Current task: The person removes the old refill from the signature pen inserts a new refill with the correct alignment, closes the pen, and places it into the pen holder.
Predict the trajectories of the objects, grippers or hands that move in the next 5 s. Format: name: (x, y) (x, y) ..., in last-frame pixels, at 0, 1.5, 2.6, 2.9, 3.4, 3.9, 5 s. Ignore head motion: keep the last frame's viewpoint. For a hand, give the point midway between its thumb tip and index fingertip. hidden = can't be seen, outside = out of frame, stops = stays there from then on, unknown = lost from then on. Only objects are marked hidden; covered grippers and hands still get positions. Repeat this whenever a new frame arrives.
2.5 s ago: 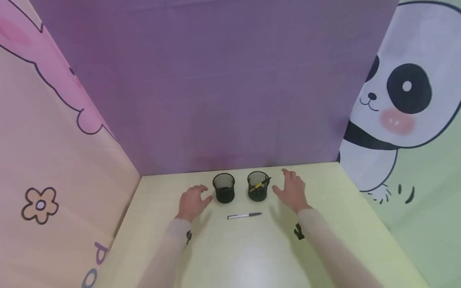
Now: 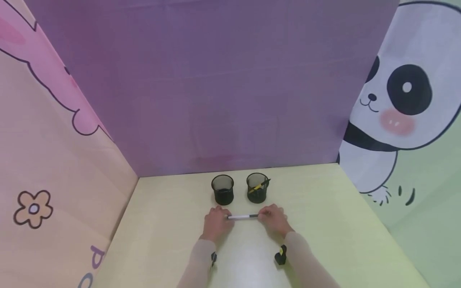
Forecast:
black pen grip and tip section: (255, 216) (256, 211) (254, 213) (253, 210) (254, 211) (255, 212) (254, 205)
right hand: (259, 216) (261, 210) (261, 213) (261, 213) (259, 211) (260, 211) (259, 206)

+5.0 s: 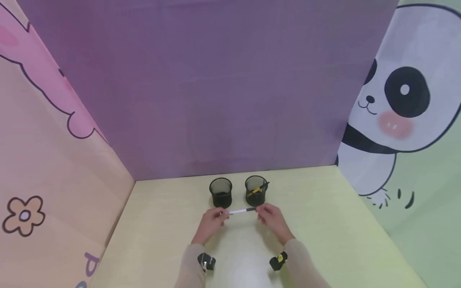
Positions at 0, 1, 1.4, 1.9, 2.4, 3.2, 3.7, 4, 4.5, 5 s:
black pen grip and tip section: (252, 209) (252, 209) (253, 210) (254, 213) (254, 213) (254, 215) (254, 215) (255, 215) (257, 214) (260, 215)

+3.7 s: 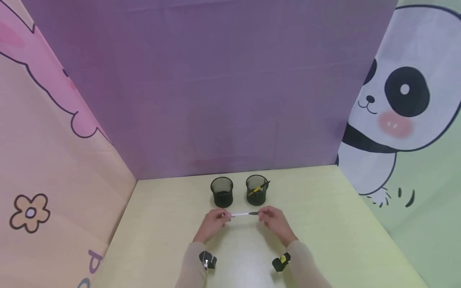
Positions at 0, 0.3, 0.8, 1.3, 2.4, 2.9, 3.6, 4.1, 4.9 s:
white pen barrel: (238, 214) (238, 215) (237, 214) (236, 214) (234, 214) (232, 214) (231, 221) stops
black pen grip and tip section: (255, 214) (256, 214) (257, 213) (261, 214) (265, 213) (265, 212) (262, 210) (259, 209) (256, 208)
right hand: (259, 213) (260, 213) (262, 214) (265, 214) (269, 213) (269, 212) (267, 211) (263, 209) (260, 209)

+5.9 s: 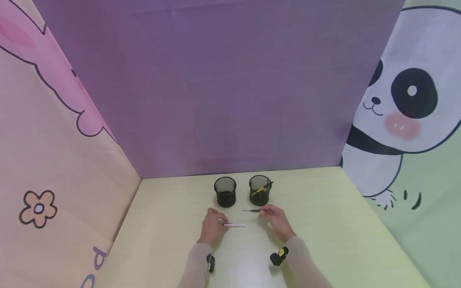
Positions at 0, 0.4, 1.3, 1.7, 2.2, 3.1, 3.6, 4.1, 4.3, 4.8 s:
thin pen refill: (249, 210) (248, 211) (246, 213) (246, 213) (243, 214) (238, 213) stops
left hand: (230, 224) (230, 224) (237, 215) (236, 215) (233, 215) (227, 214) stops

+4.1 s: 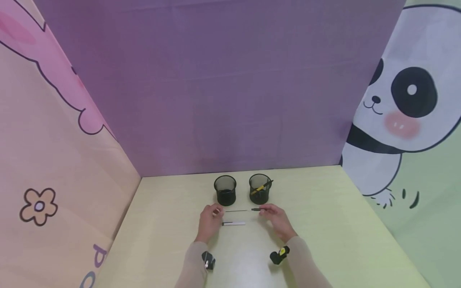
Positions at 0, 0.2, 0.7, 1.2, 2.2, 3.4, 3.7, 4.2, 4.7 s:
left hand: (224, 212) (224, 211) (224, 213) (224, 215) (224, 214) (218, 199) (217, 187) stops

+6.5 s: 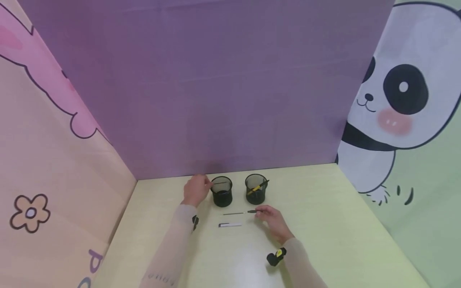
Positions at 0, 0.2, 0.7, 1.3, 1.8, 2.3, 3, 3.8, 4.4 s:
thin pen refill: (220, 182) (219, 181) (219, 189) (224, 209) (227, 212) (230, 213) (233, 213) (235, 213) (238, 213)
left hand: (213, 185) (210, 185) (207, 196) (213, 211) (217, 214) (220, 215) (223, 215) (224, 214) (228, 214)

